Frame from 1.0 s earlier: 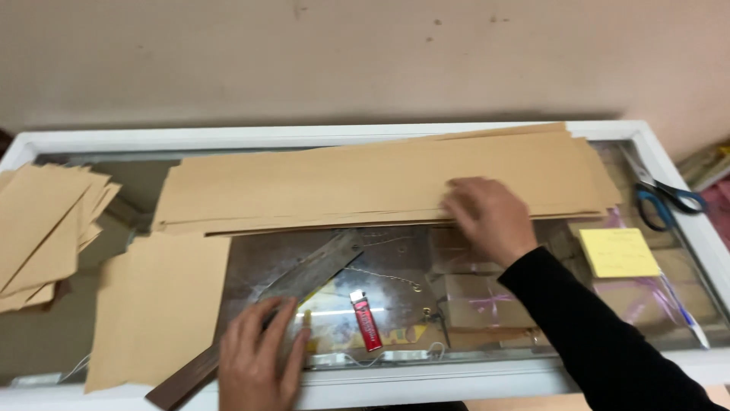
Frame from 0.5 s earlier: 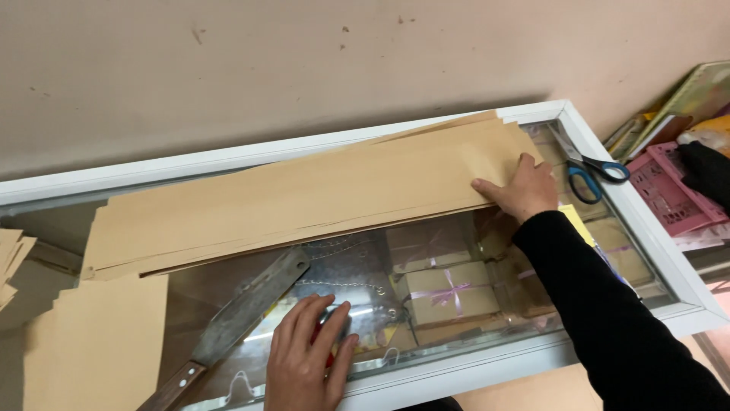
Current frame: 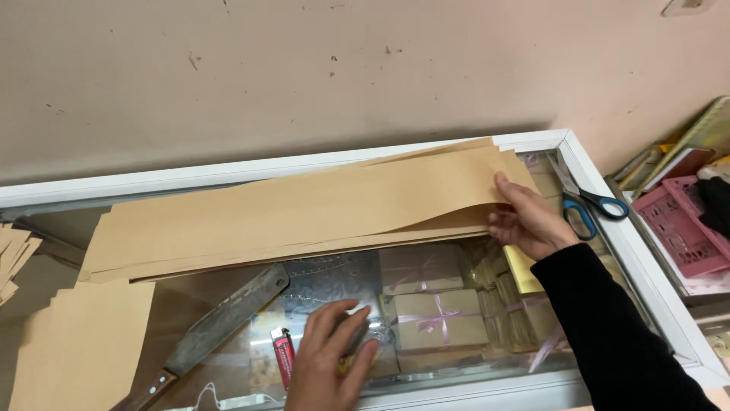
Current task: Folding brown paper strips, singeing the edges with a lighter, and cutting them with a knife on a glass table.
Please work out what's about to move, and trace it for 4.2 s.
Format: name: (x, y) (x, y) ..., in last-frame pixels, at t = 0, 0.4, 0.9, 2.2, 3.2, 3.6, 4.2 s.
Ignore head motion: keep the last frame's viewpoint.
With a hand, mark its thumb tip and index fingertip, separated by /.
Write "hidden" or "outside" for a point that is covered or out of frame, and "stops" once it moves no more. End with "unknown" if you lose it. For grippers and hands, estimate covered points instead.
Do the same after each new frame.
long brown paper strip: (310, 205) (327, 215) (400, 268) (390, 318) stops
left hand: (377, 343)/(368, 309) (434, 328)/(428, 298) (379, 270)/(386, 274) (448, 353)/(462, 312) (463, 355)/(461, 325) stops
right hand: (497, 174)/(495, 188) (511, 221)/(530, 221) (600, 292)/(582, 282) (511, 306)/(493, 316) (503, 316)/(506, 322) stops

